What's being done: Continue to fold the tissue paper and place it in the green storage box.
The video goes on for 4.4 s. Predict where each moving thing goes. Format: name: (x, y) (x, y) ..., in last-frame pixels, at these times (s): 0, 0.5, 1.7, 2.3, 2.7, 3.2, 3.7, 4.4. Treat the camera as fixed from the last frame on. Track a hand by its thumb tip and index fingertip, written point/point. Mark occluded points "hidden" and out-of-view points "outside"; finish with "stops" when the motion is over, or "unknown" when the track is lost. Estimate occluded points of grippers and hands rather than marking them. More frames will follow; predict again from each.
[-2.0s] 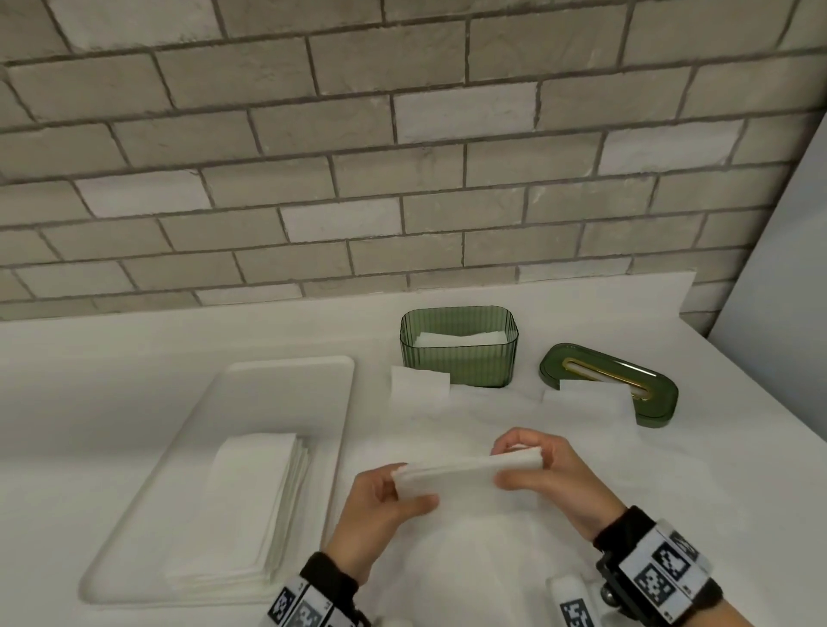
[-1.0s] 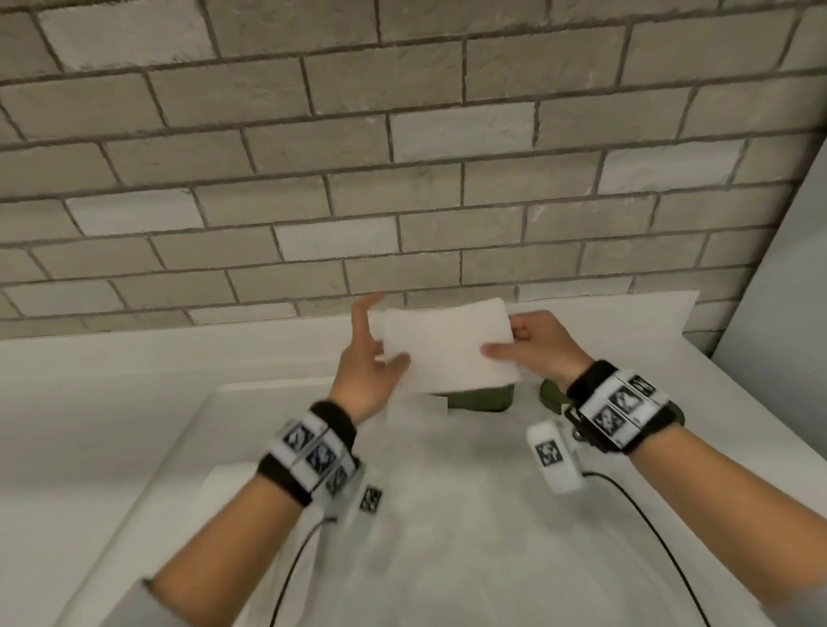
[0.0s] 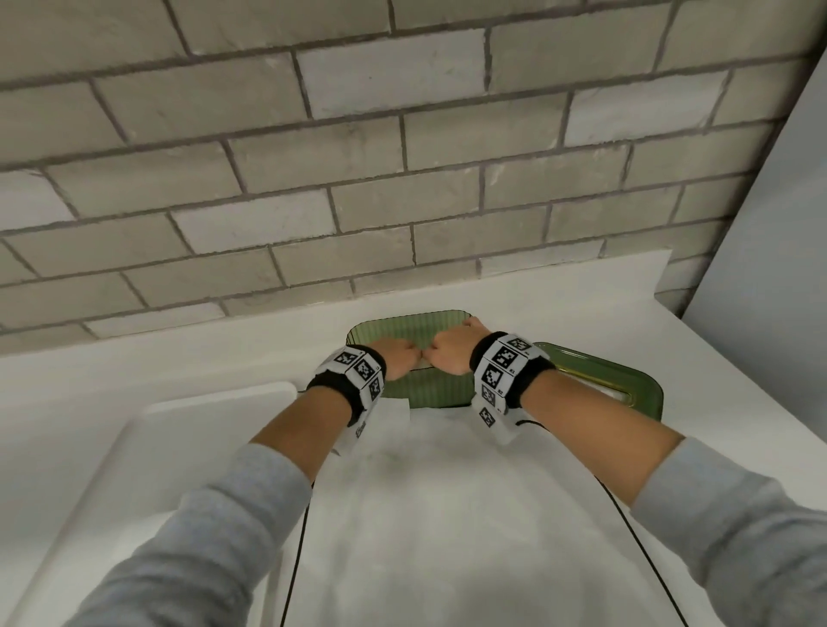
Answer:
white folded tissue stack: hidden hidden (534, 472) (558, 461) (516, 497) (444, 564) (444, 578) (440, 579)
left hand: (407, 347)/(405, 359) (386, 416)/(401, 409) (419, 492)/(389, 452) (367, 535)/(320, 502) (378, 565)/(311, 503) (395, 572)/(426, 585) (417, 593)/(416, 575) (347, 562)/(327, 517)
right hand: (429, 348)/(452, 368) (479, 431)/(474, 424) (606, 429)/(589, 405) (641, 424)/(620, 397) (561, 456)/(542, 430) (477, 489)/(451, 480) (461, 513)/(430, 505) (469, 547)/(457, 504)

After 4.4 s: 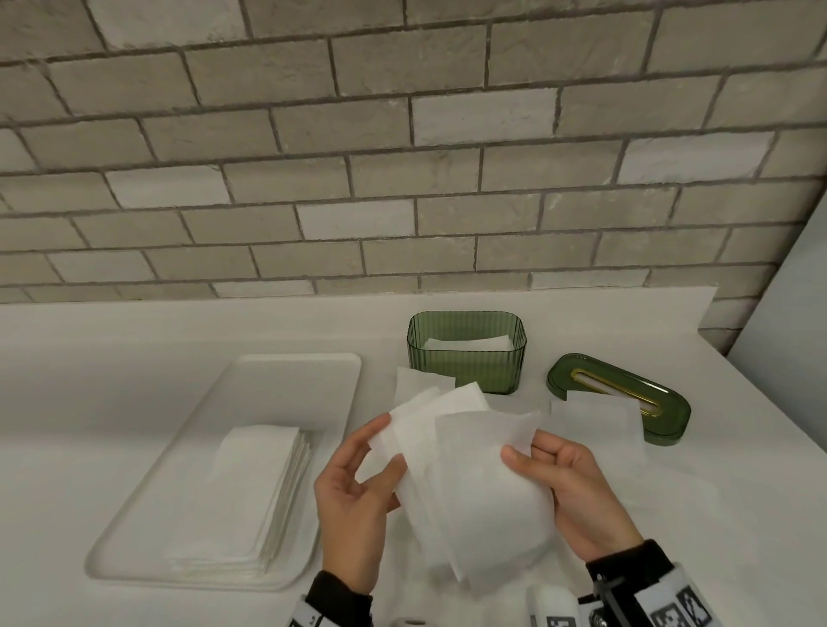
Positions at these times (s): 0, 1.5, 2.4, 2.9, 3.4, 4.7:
white folded tissue stack: (472, 481) (513, 450) (463, 464) (452, 485) (496, 453) (481, 461)
left hand: (402, 461)/(394, 422) (408, 443)/(424, 431) (425, 427)/(399, 390) (407, 433)/(392, 391) (446, 425)/(448, 441) (434, 435)/(462, 437)
right hand: (498, 455)/(491, 435) (554, 413)/(526, 394) (518, 408)/(504, 409) (468, 428)/(467, 411) (518, 415)/(491, 418) (553, 422)/(479, 422)

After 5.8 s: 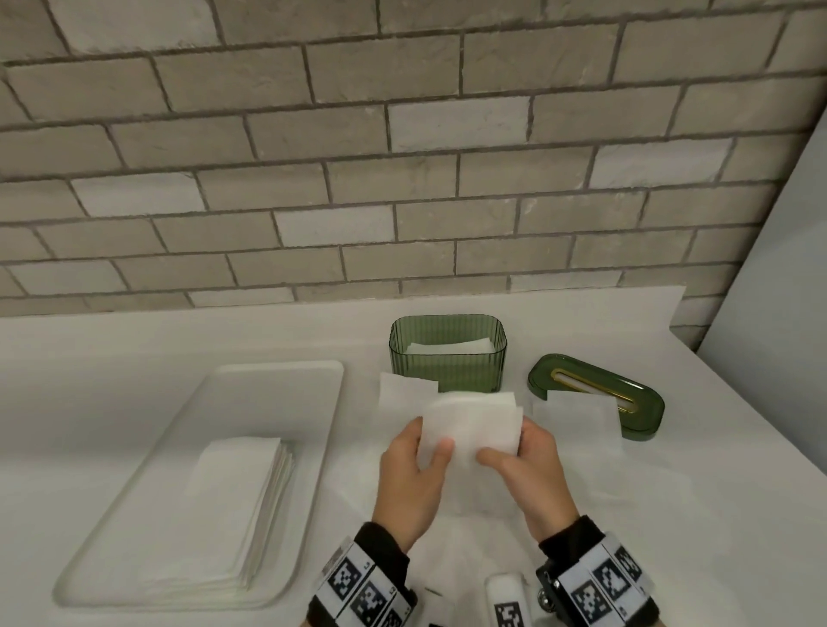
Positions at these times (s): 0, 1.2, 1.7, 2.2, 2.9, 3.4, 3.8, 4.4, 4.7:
white folded tissue stack: (470, 433) (492, 415) (475, 442) (454, 302) (451, 347) stops
white folded tissue stack: hidden hidden hidden hidden hidden (572, 413) (563, 395) (488, 378) (405, 388)
left hand: (445, 435)/(440, 417) (461, 430)/(458, 430) (471, 463)/(463, 443) (422, 433)/(401, 409) (414, 473)/(410, 455) (443, 496)/(452, 441) (454, 492)/(453, 442) (487, 379)/(483, 364) (401, 391)/(397, 370)
right hand: (477, 454)/(477, 423) (513, 426)/(518, 405) (502, 463)/(491, 430) (469, 301)/(481, 293) (536, 392)/(535, 372) (564, 457)/(590, 399) (566, 422)/(574, 369) (532, 402)/(523, 364) (606, 479)/(599, 446)

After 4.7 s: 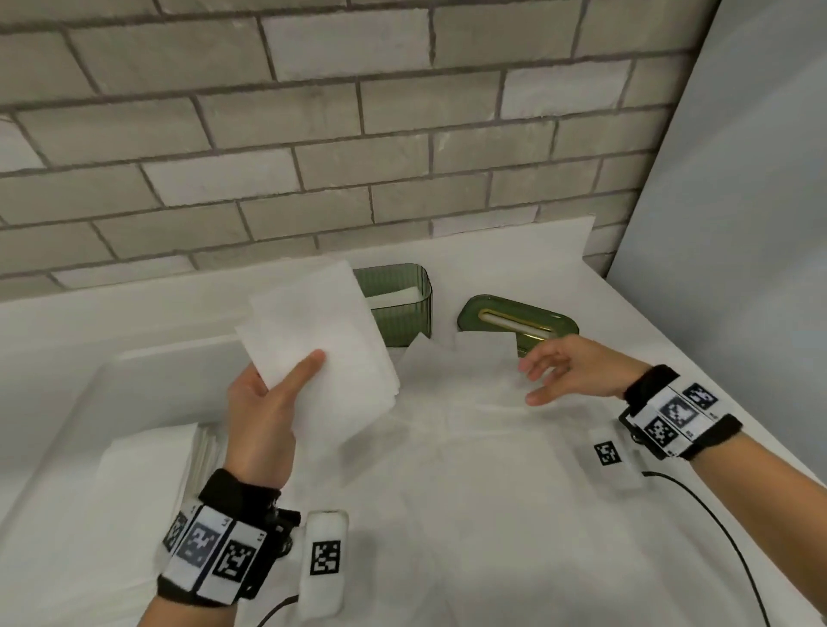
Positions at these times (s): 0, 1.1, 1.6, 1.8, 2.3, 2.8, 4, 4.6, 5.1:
white folded tissue stack: (323, 352) (345, 434) (334, 416) (351, 431) (360, 424) (378, 422) (370, 439) (347, 269) (350, 291)
left hand: (317, 356)/(312, 334) (267, 388)/(333, 376) (322, 431)/(271, 372) (339, 444)/(322, 417) (361, 426)/(363, 415) (361, 442)/(364, 430) (371, 464)/(369, 461) (286, 443)/(281, 422) (357, 479)/(353, 444)
right hand: (528, 407)/(521, 378) (358, 414)/(357, 365) (385, 433)/(389, 412) (399, 417)/(404, 403) (399, 436)/(407, 423) (420, 442)/(417, 419) (412, 454)/(412, 445) (394, 264)/(398, 257) (394, 317)/(393, 306)

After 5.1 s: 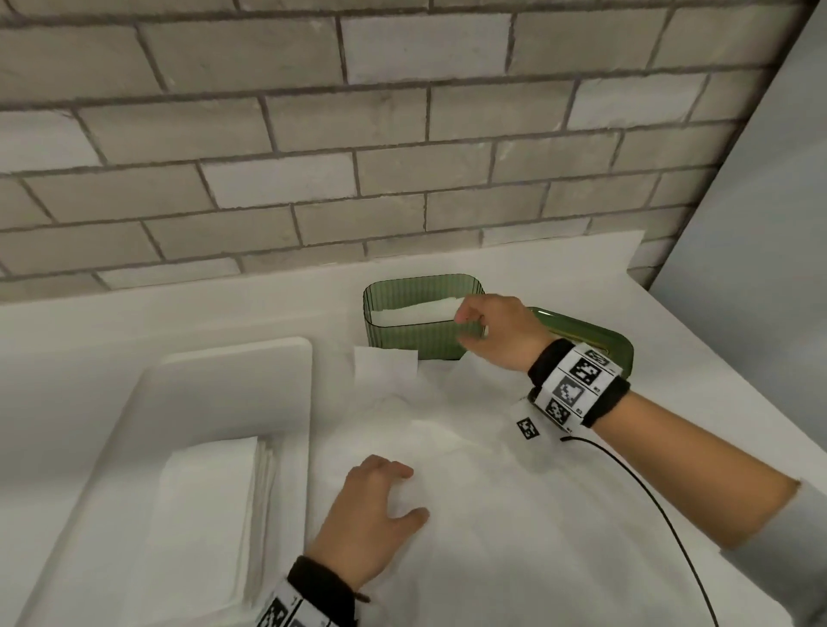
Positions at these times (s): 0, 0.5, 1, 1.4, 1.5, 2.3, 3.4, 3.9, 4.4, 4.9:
bunch of white tissue sheets: hidden hidden (510, 398) (478, 416) (490, 413) (470, 426) (423, 434) (500, 384) (443, 420) (479, 466)
left hand: (431, 504)/(421, 466) (476, 413)/(456, 393) (491, 384)/(483, 394) (422, 428)/(450, 402) (429, 432)/(448, 405) (463, 421)/(455, 383) (348, 374)/(357, 358) (377, 370)/(405, 354) (424, 414)/(383, 348) (445, 462)/(446, 437)
right hand: (460, 334)/(457, 322) (537, 423)/(561, 391) (538, 407)/(559, 378) (529, 404)/(539, 401) (532, 399)/(534, 399) (502, 377)/(508, 370) (478, 499)/(474, 424) (572, 418)/(573, 364) (472, 473)/(469, 405) (518, 460)/(521, 436)

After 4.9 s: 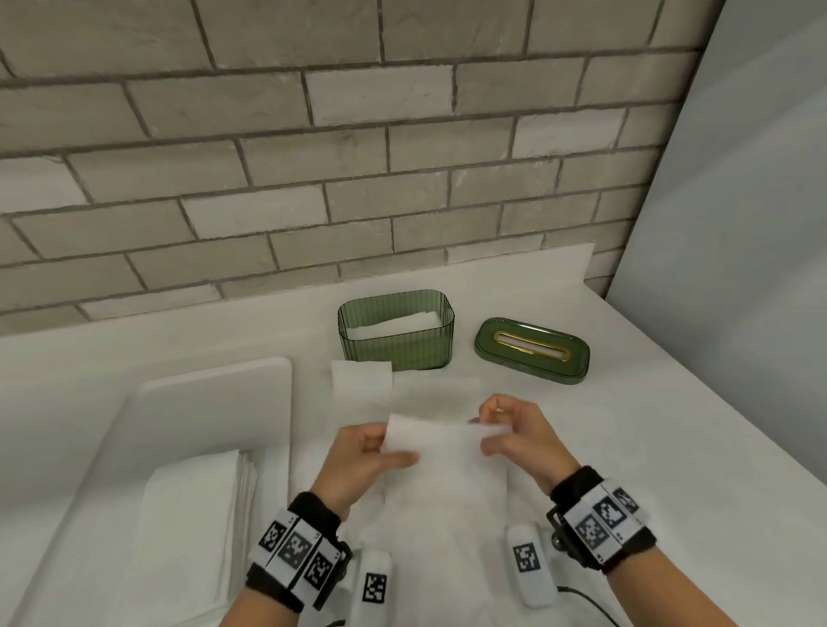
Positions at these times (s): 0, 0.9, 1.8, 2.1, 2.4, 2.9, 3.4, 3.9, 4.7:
bunch of white tissue sheets: (446, 459) (432, 482) (434, 417) (419, 413) (406, 413) (407, 423) (405, 420) (364, 418) (252, 446)
single white tissue sheet: (362, 380) (362, 380) (362, 380) (362, 380) (362, 380) (362, 380) hidden hidden (314, 391)
left hand: (415, 458)/(415, 435) (416, 467)/(410, 452) (394, 415)/(407, 399) (374, 410)/(391, 403) (360, 407)/(375, 396) (368, 401)/(375, 387) (378, 395)/(348, 374) (367, 432)/(365, 426) (277, 448)/(251, 401)
right hand: (481, 451)/(482, 429) (461, 487)/(451, 439) (449, 426)/(451, 406) (461, 398)/(441, 402) (466, 398)/(442, 409) (453, 400)/(430, 406) (428, 402)/(415, 388) (395, 399)/(393, 375) (346, 384)/(330, 368)

